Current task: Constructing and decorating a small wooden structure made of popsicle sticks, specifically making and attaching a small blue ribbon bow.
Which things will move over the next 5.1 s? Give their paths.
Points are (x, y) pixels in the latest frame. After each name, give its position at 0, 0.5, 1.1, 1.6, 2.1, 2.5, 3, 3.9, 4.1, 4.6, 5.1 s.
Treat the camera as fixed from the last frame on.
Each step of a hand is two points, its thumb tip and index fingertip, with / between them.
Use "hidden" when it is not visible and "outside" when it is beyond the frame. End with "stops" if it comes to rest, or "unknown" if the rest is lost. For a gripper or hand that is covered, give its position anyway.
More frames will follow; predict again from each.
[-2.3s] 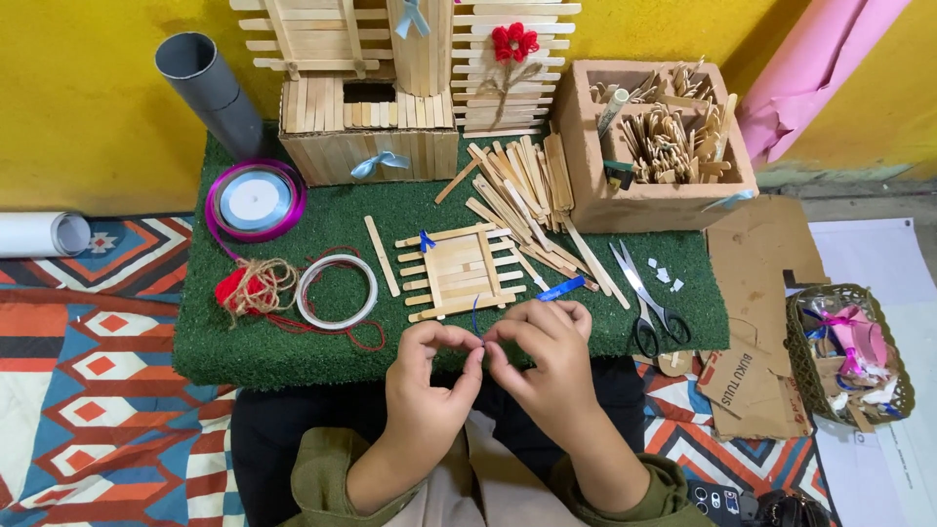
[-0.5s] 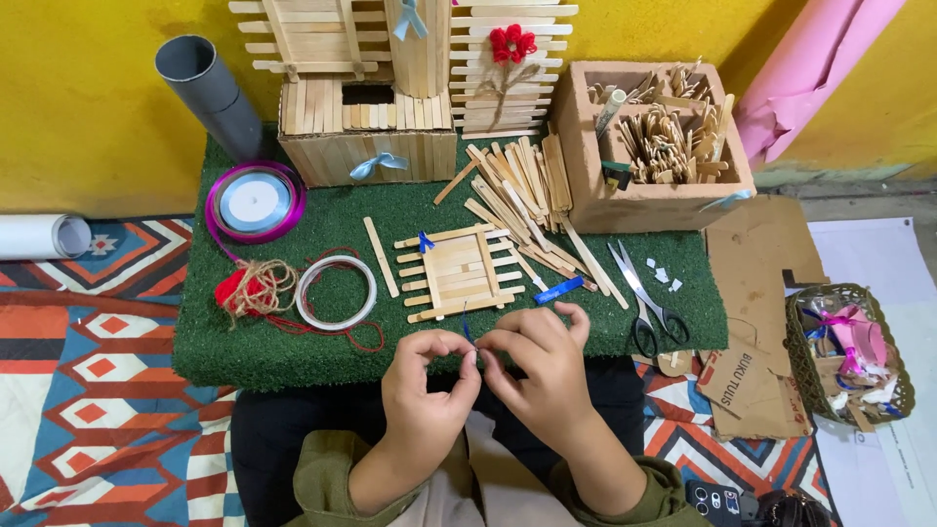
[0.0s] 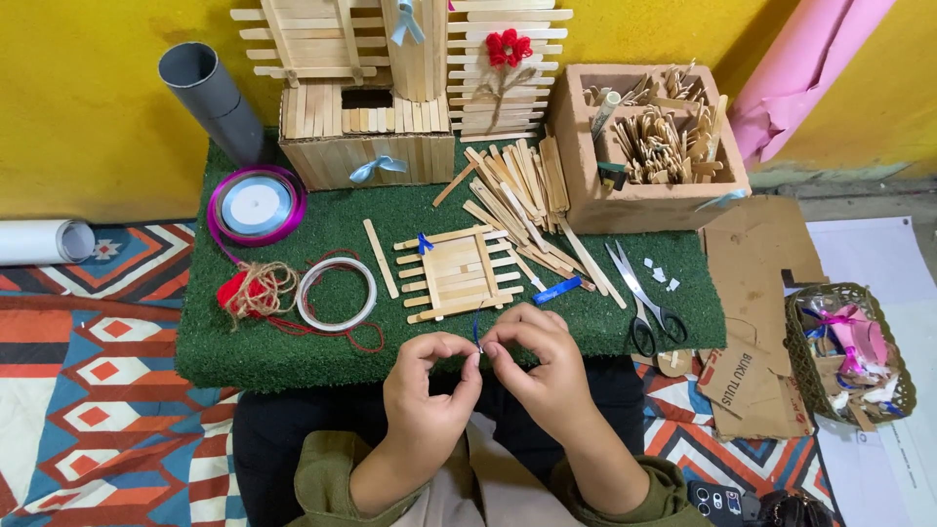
thin blue ribbon strip: (477, 329) (474, 322) (469, 320) (468, 321) (470, 319) (467, 320) (472, 325) (478, 326) (487, 333) (498, 329) (477, 317)
right hand: (488, 356)/(485, 351) (477, 357)/(480, 345) (477, 357)/(475, 343) (480, 351)/(476, 342) (480, 351)/(475, 342) (472, 355)/(469, 346) (480, 355)/(480, 348) (481, 350)/(485, 338) (483, 348)/(480, 328) (484, 347)/(482, 343) (477, 351)/(479, 338)

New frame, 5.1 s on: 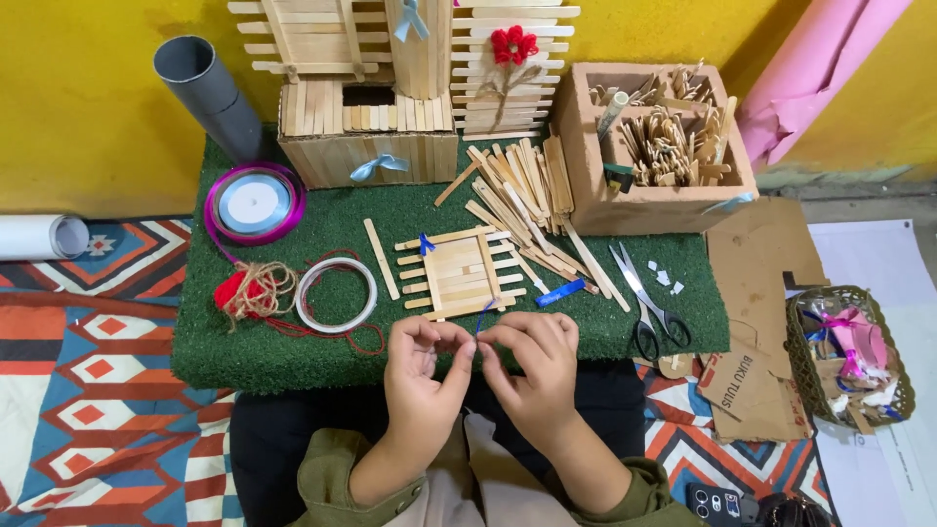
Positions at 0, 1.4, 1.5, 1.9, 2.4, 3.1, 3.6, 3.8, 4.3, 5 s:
thin blue ribbon strip: (480, 316) (463, 315) (462, 313) (471, 317) (495, 324) (463, 318) (468, 322) (477, 327) (478, 333) (470, 336)
left hand: (470, 355)/(441, 336) (473, 351)/(460, 340) (474, 352)/(460, 339) (471, 352)/(447, 337) (473, 357)/(454, 333) (444, 350)/(425, 325) (449, 350)/(433, 328) (458, 353)/(440, 329) stops
right hand: (480, 350)/(483, 338) (480, 341)/(483, 332) (480, 343)/(483, 332) (491, 349)/(487, 345) (530, 319)/(526, 318) (667, 272)/(669, 266) (681, 278)/(675, 263) (648, 268)/(644, 259) (501, 340)/(497, 330) (499, 334)/(488, 330)

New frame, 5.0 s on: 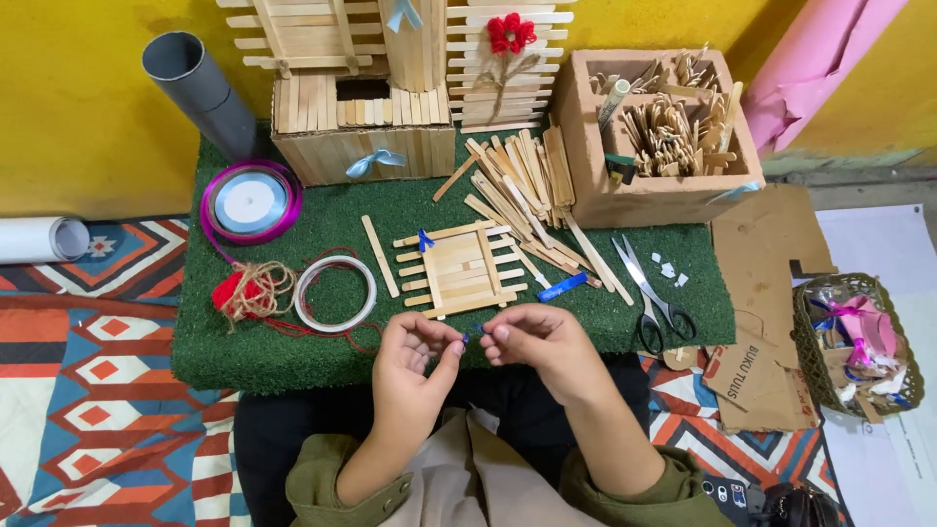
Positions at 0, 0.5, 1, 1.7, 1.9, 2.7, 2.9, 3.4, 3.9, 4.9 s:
thin blue ribbon strip: (471, 332) (468, 338) (470, 340) (474, 344) (472, 342) (472, 342) (474, 347) (490, 368) (486, 354) (476, 341)
left hand: (457, 353)/(436, 331) (460, 352)/(437, 330) (465, 357)/(442, 332) (462, 360)/(442, 331) (466, 358)/(439, 327) (464, 356)/(437, 325) (463, 356)/(435, 324) (482, 370)/(469, 335) (472, 357)/(451, 325) (477, 360)/(447, 325)
right hand: (501, 330)/(490, 326) (481, 348)/(479, 339) (481, 350)/(480, 346) (481, 354)/(483, 350) (480, 356)/(483, 352) (484, 354)/(482, 346) (503, 336)/(495, 325) (491, 367)/(489, 365) (495, 354)/(491, 348) (475, 357)/(480, 340)

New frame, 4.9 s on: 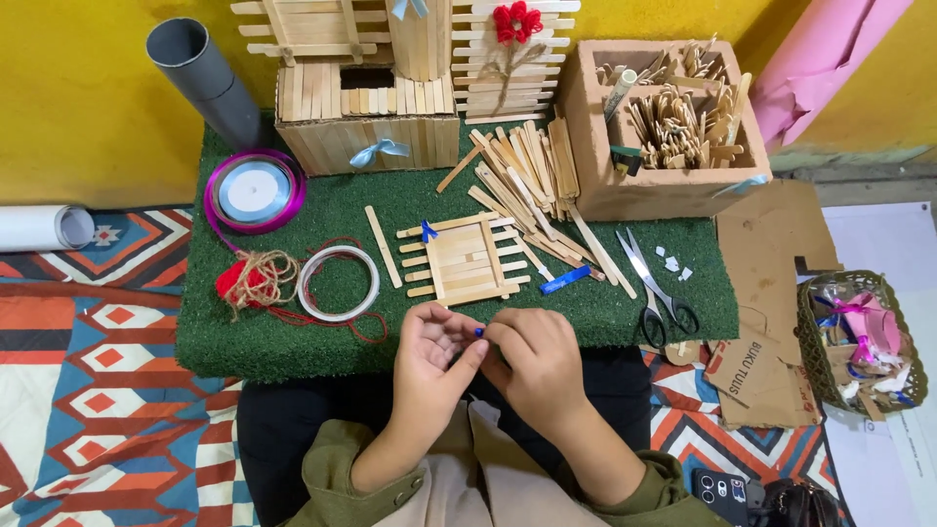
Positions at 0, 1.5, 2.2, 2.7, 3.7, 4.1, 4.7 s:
left hand: (481, 351)/(452, 316) (481, 349)/(452, 310) (488, 345)/(449, 312) (488, 343)/(447, 313) (498, 354)/(498, 348) (489, 349)/(493, 345) (480, 344)/(482, 338)
right hand: (480, 348)/(485, 331) (500, 349)/(502, 347) (499, 341)/(503, 335) (498, 335)/(502, 333) (506, 353)/(509, 351) (500, 353)/(502, 337) (511, 348)/(513, 348)

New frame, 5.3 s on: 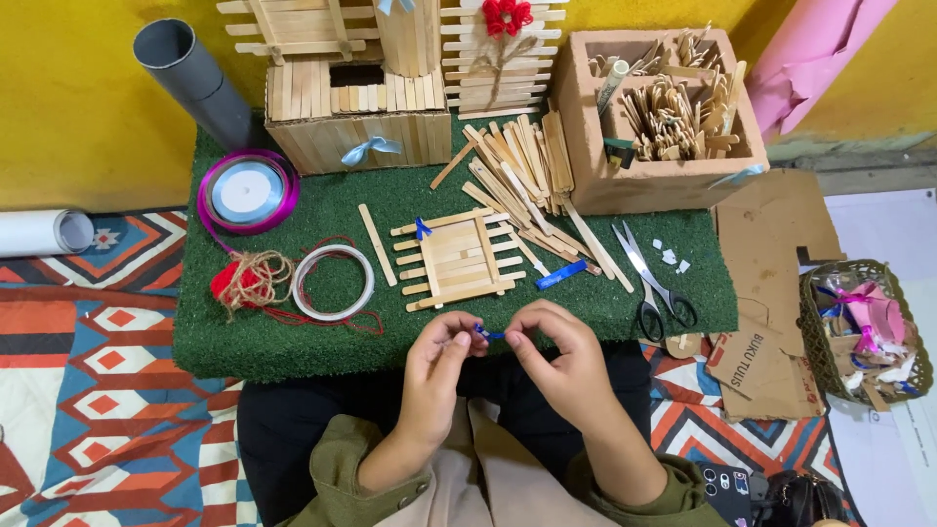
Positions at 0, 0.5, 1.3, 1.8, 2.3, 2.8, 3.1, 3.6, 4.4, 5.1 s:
thin blue ribbon strip: (488, 332) (527, 308) (554, 283) (586, 283) (621, 284) (625, 279) (624, 277) (615, 282) (585, 294) (581, 292)
black-handled scissors: (649, 281) (649, 281) (647, 280) (630, 320) (644, 307) (646, 300) (657, 303) (681, 280) (654, 282) (645, 285)
left hand: (465, 337)/(480, 324) (521, 312)/(522, 303) (549, 287)/(545, 280) (582, 286)/(575, 278) (614, 285)/(610, 279) (618, 283)/(613, 275) (618, 282)/(611, 274) (607, 287)/(599, 278) (580, 299)/(569, 283) (576, 298)/(564, 284)
right hand: (511, 340)/(511, 340) (598, 292)/(597, 285) (652, 322)/(669, 287) (587, 374)/(596, 322) (606, 350)/(609, 331) (610, 344)/(623, 339) (620, 345)/(624, 326) (611, 299)/(642, 280) (590, 304)/(613, 286) (588, 303)/(611, 291)

